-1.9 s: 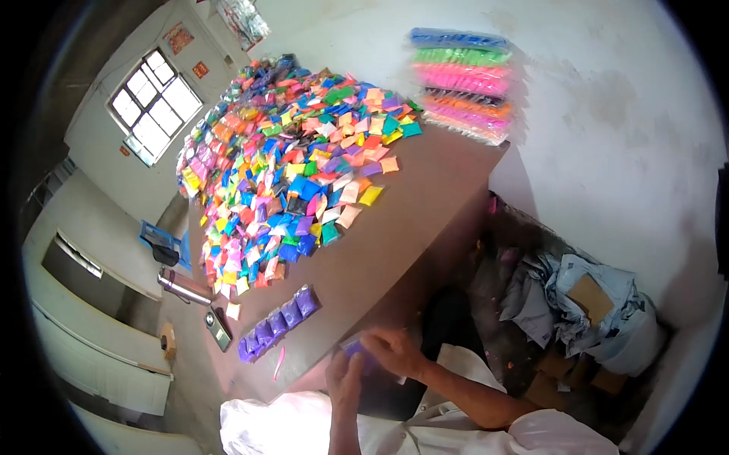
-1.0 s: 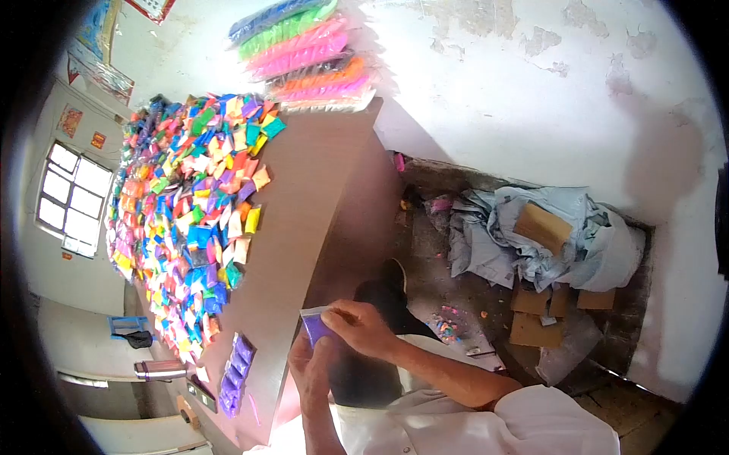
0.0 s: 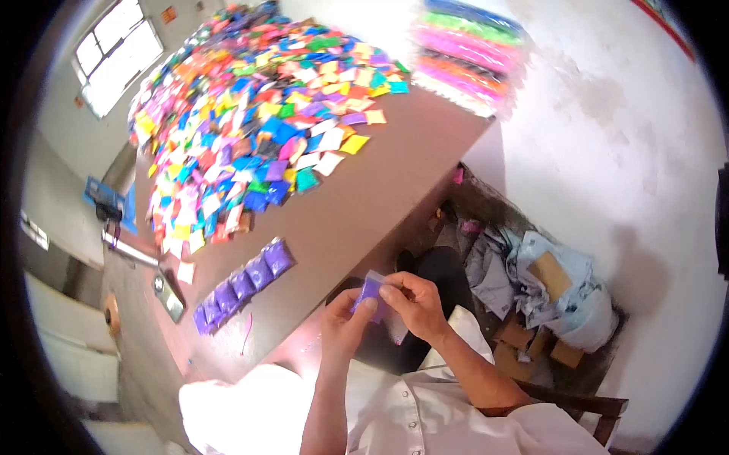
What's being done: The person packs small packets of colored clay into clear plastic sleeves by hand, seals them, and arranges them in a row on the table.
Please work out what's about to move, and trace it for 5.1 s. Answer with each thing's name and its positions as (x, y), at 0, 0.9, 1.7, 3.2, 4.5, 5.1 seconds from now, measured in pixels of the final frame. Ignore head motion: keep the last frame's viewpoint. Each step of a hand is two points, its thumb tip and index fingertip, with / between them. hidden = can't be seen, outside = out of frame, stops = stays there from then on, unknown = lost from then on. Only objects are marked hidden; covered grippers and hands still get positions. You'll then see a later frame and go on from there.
purple clay packet: (370, 293) (353, 317) (337, 311) (255, 280) (240, 286) (241, 285)
left hand: (372, 299)/(373, 293) (341, 301)/(347, 303) (324, 300)/(327, 295) (219, 341)/(218, 340) (224, 341)/(222, 341) (220, 338)/(216, 337)
right hand: (383, 291)/(380, 285) (362, 305)/(360, 306) (331, 293)/(332, 294) (242, 263)/(245, 259) (236, 292)/(233, 278) (224, 165)/(222, 159)

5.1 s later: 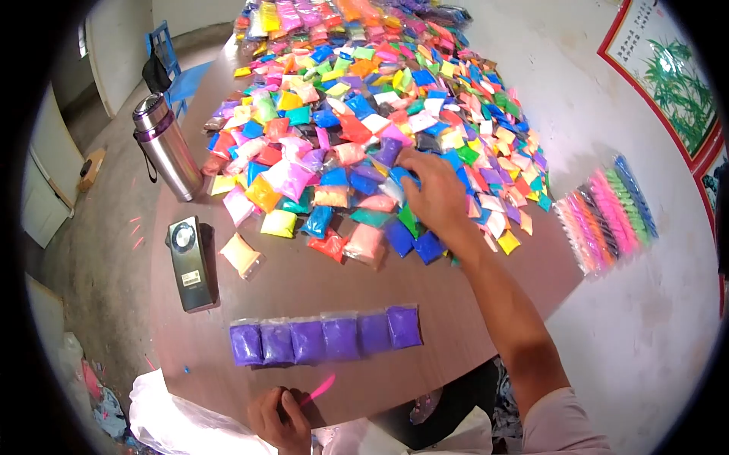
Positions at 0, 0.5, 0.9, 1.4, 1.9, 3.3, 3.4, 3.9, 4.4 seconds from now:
purple clay packet: (388, 151) (391, 153) (429, 301) (435, 391) hidden (455, 403) (456, 405) (453, 414) (459, 410)
left hand: (282, 393)/(277, 389) (280, 392)/(278, 389) (288, 397)/(282, 394) (424, 391)/(426, 392) (450, 409)/(441, 408) (462, 419)/(456, 416) (462, 419)/(456, 416) (455, 413)/(451, 412) (467, 415)/(458, 416)
right hand: (408, 177)/(408, 166) (397, 160)/(402, 139) (431, 310)/(444, 300) (456, 400)/(469, 400) (469, 413)/(462, 404) (474, 411)/(466, 408) (474, 408)/(467, 405) (474, 414)/(466, 407) (482, 411)/(471, 405)

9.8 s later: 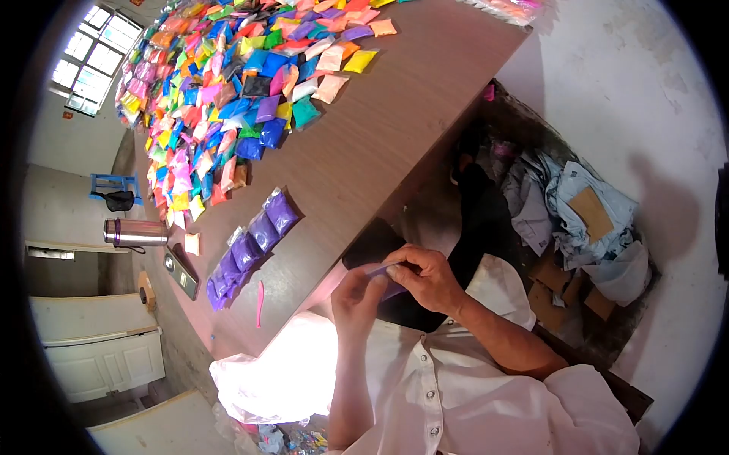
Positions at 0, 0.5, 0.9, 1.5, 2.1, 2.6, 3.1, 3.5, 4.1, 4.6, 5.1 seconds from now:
left hand: (378, 276)/(378, 268) (373, 274)/(373, 265) (365, 274)/(364, 267) (373, 279)/(372, 272) (372, 280)/(372, 275) (378, 280)/(378, 282) (373, 278)/(375, 278) (379, 279)/(381, 276) (380, 279)/(382, 277) (385, 285)/(387, 279) (390, 284)/(393, 285)
right hand: (393, 269)/(388, 266) (389, 281)/(382, 265) (385, 294)/(382, 276) (389, 291)/(387, 280) (390, 286)/(388, 275) (392, 283)/(389, 270) (394, 278)/(389, 272) (394, 284)/(390, 278) (396, 278)/(393, 275) (399, 272)/(394, 267) (398, 273)/(395, 262)

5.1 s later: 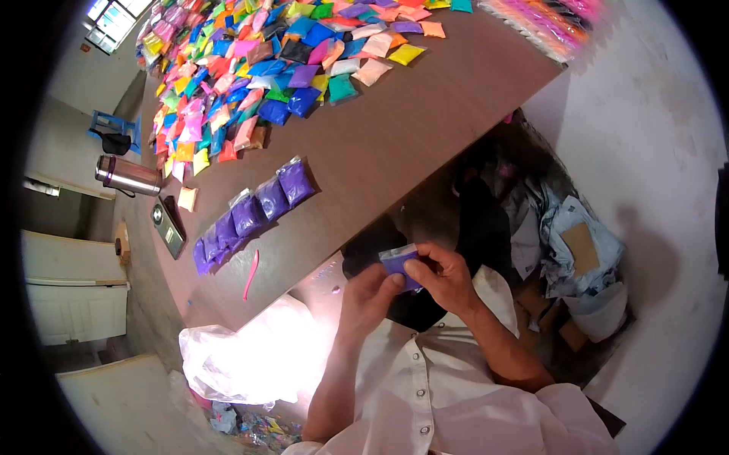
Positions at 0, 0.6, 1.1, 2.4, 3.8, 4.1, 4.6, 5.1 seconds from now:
purple clay packet: (401, 266) (401, 264) (402, 267) (403, 274) (357, 203) (359, 204) (284, 176) (287, 176)
left hand: (402, 274)/(402, 277) (398, 283)/(399, 282) (398, 286)/(398, 282) (392, 277)/(394, 274) (239, 276)/(233, 273) stops
right hand: (410, 265)/(407, 254) (406, 269)/(402, 254) (405, 273)/(399, 262) (408, 268)/(403, 259) (354, 232)/(342, 196) (362, 229)/(346, 202) (274, 217)/(256, 196) (266, 219)/(251, 199)

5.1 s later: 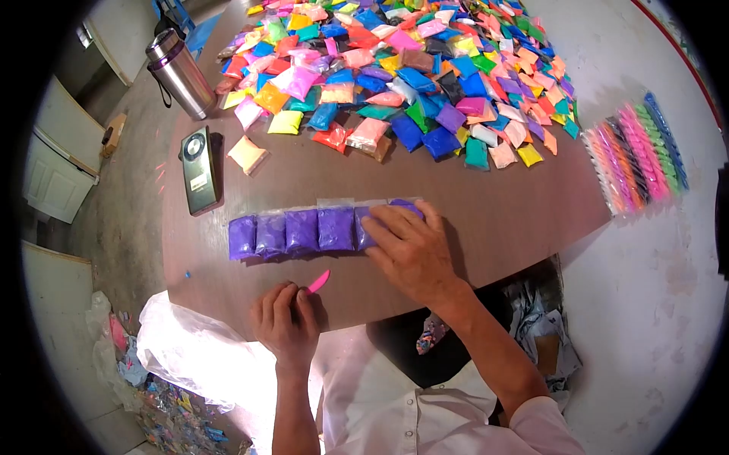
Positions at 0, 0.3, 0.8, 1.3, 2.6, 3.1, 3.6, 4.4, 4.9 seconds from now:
purple clay packet: (564, 83) (564, 83) (564, 83) (564, 83) (564, 83) (569, 90) (577, 101) (440, 320) (464, 338)
right hand: (374, 250)/(372, 223) (398, 261)/(397, 237) outside (645, 426)/(633, 419) unknown

